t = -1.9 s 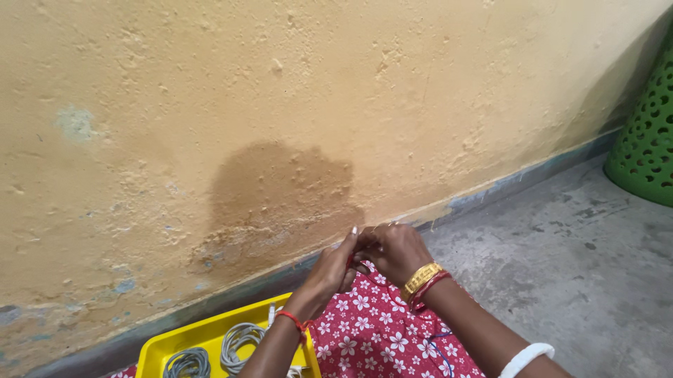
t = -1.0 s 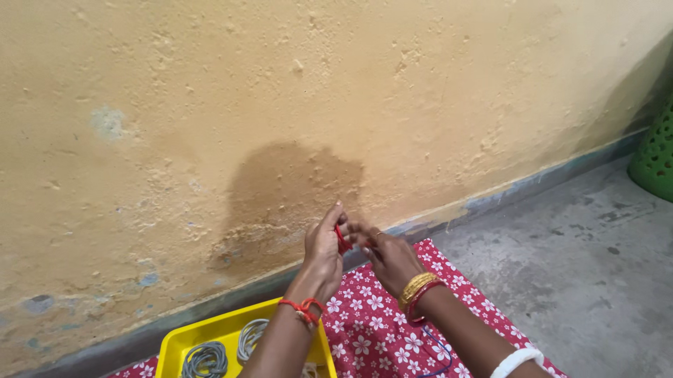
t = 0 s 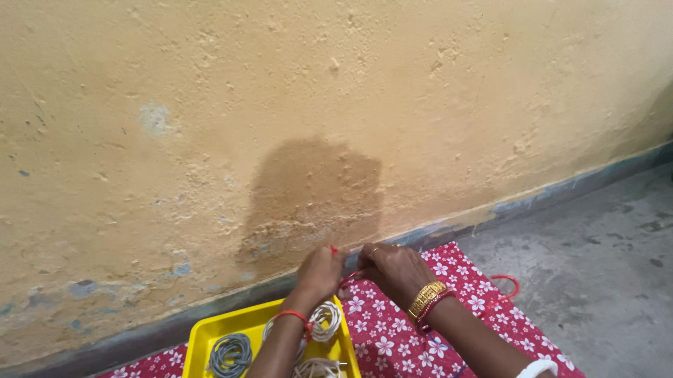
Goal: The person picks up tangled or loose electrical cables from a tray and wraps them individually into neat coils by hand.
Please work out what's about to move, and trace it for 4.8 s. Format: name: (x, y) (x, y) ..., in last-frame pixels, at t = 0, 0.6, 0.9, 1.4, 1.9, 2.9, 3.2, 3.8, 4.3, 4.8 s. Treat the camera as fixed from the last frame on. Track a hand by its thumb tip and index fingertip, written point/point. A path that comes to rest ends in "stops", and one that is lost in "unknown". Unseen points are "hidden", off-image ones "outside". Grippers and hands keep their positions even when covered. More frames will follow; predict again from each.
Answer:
red cable: (343, 271) (474, 238) (371, 248) (349, 239) (322, 236) (317, 257) (358, 276) (376, 255) (314, 252) (358, 282)
left hand: (346, 248)/(338, 267) (373, 249)/(379, 271) (349, 232)/(356, 257) (359, 216)/(367, 228) (341, 231)/(329, 231) (347, 263)/(331, 266) (351, 250)/(341, 290) (394, 257)/(400, 277) (327, 243)/(334, 253) (360, 240)/(359, 273)
right hand: (360, 271)/(367, 264) (371, 254)/(372, 247) (393, 233)/(407, 243) (378, 236)/(385, 262) (349, 305)/(351, 281) (349, 296)/(362, 308) (372, 228)/(372, 246) (392, 256)/(409, 271) (336, 306)/(348, 316) (364, 267)/(364, 262)

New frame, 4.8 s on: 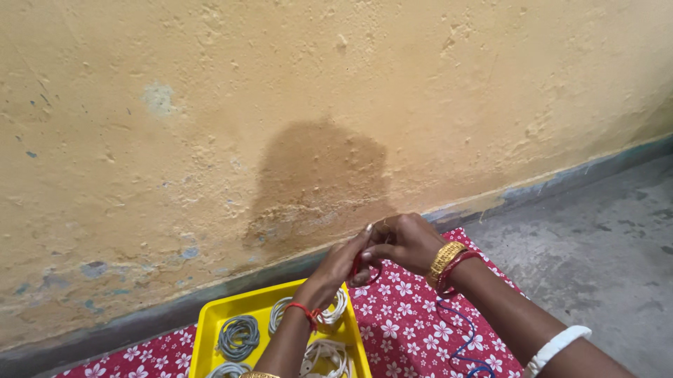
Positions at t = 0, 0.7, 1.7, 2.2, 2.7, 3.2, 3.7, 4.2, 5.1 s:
red cable: (364, 270) (371, 246) (377, 241) (375, 247) (388, 252) (383, 266) (381, 256) (392, 273) (378, 271)
left hand: (365, 228)/(365, 261) (368, 230)/(370, 249) (371, 225)/(374, 243) (367, 219)/(372, 243) (371, 214)/(382, 235) (361, 222)/(370, 244) (367, 223)/(373, 226) (391, 257)/(391, 259) (365, 245)/(373, 244)
right hand: (370, 255)/(370, 250) (380, 239)/(371, 246) (381, 226)/(374, 239) (380, 233)/(369, 223) (380, 218)/(385, 247) (371, 223)/(377, 256) (376, 222)/(383, 256) (386, 234)/(391, 256) (374, 234)/(374, 232)

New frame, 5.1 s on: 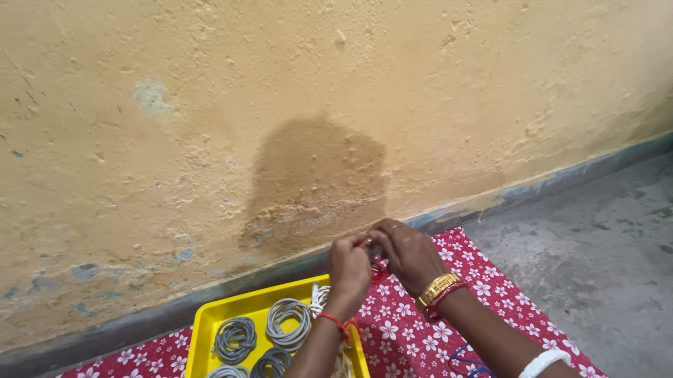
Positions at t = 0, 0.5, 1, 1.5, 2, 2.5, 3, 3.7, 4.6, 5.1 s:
red cable: (377, 270) (371, 274) (367, 288) (360, 289) (352, 291) (350, 288) (344, 289) (359, 282) (359, 283) (355, 299)
left hand: (365, 243)/(373, 242) (351, 258)/(364, 262) (349, 256)/(336, 238) (360, 251)/(349, 230) (353, 266)/(340, 240) (347, 291)/(341, 275) (331, 285)/(333, 268) (337, 276)/(346, 263) (342, 273)/(343, 259) (342, 290)/(344, 282)
right hand: (374, 233)/(374, 230) (364, 276)/(362, 256) (367, 267)/(368, 261) (364, 268)/(359, 250) (359, 277)/(356, 275) (360, 281)/(357, 271) (351, 285)/(347, 257) (365, 251)/(361, 259) (371, 258)/(374, 269) (366, 275)/(370, 275)

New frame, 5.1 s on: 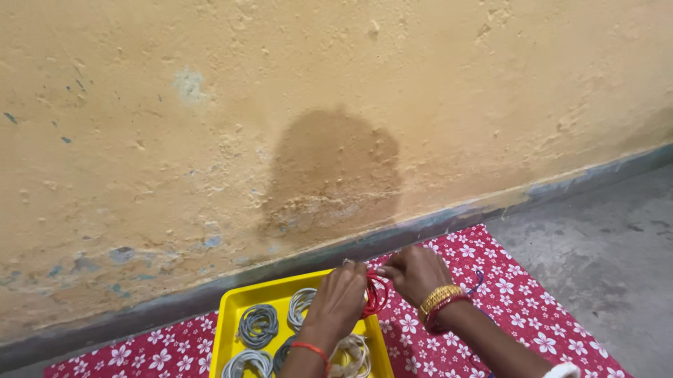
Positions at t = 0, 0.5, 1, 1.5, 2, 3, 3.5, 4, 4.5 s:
red cable: (373, 294) (383, 279) (379, 287) (375, 289) (374, 283) (383, 275) (379, 279) (377, 284) (379, 304)
left hand: (359, 285)/(362, 276) (367, 270)/(368, 253) (362, 271)/(367, 261) (365, 255)/(381, 262) (371, 257)/(375, 260) (367, 264)/(372, 254) (368, 266)/(368, 271) (369, 262)/(371, 280) (361, 281)/(365, 294)
right hand: (384, 270)/(388, 270) (388, 248)/(383, 269) (382, 272)/(379, 285) (390, 263)/(371, 277) (387, 249)/(371, 276) (392, 272)/(383, 255) (392, 274)/(381, 257) (382, 280)/(374, 257) (377, 302)/(366, 268)

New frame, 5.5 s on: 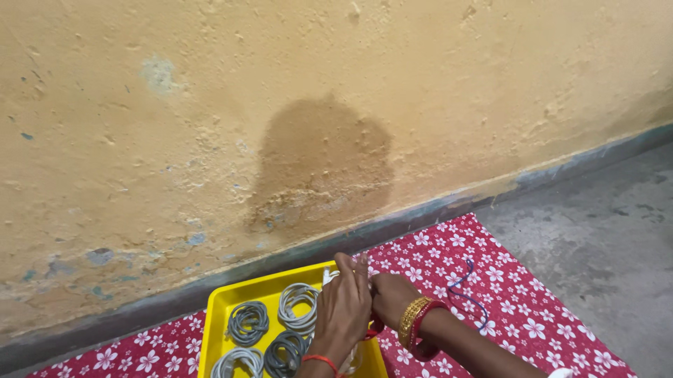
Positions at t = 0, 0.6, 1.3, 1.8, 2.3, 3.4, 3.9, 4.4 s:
red cable: (373, 320) (345, 314) (350, 317) (339, 319) stops
thin blue cable: (470, 299) (470, 299) (470, 299) (437, 252) hidden outside outside outside
left hand: (365, 259)/(352, 269) (335, 267)/(328, 270) (338, 283)/(335, 277) (391, 279)/(398, 268) (409, 324)/(409, 309) (398, 221)/(404, 227) (416, 215)/(412, 237) (376, 187)/(382, 188)
right hand: (369, 291)/(370, 300) (343, 285)/(338, 292) (345, 299)/(345, 285) (423, 289)/(443, 274) (418, 339)/(417, 331) (443, 270)/(452, 255) (417, 224)/(411, 231) (381, 264)/(391, 264)

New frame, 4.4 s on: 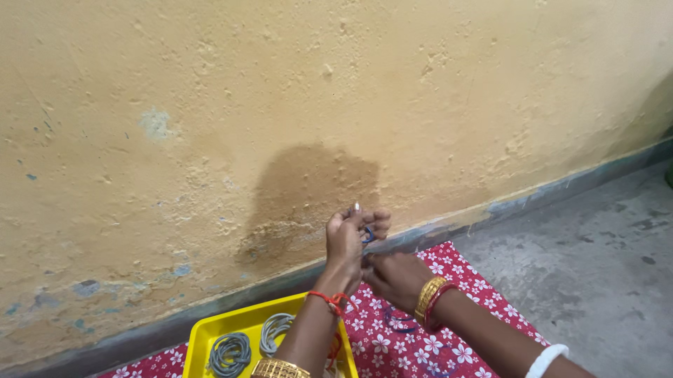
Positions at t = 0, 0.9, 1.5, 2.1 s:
thin blue cable: (379, 273) (386, 304) (303, 258) (332, 292)
left hand: (360, 209)/(365, 210) (367, 263)/(361, 280) (322, 255)/(319, 263) (325, 259)/(328, 280)
right hand: (366, 274)/(375, 275) (370, 259)/(373, 247) (322, 313)/(332, 307) (334, 277)/(327, 285)

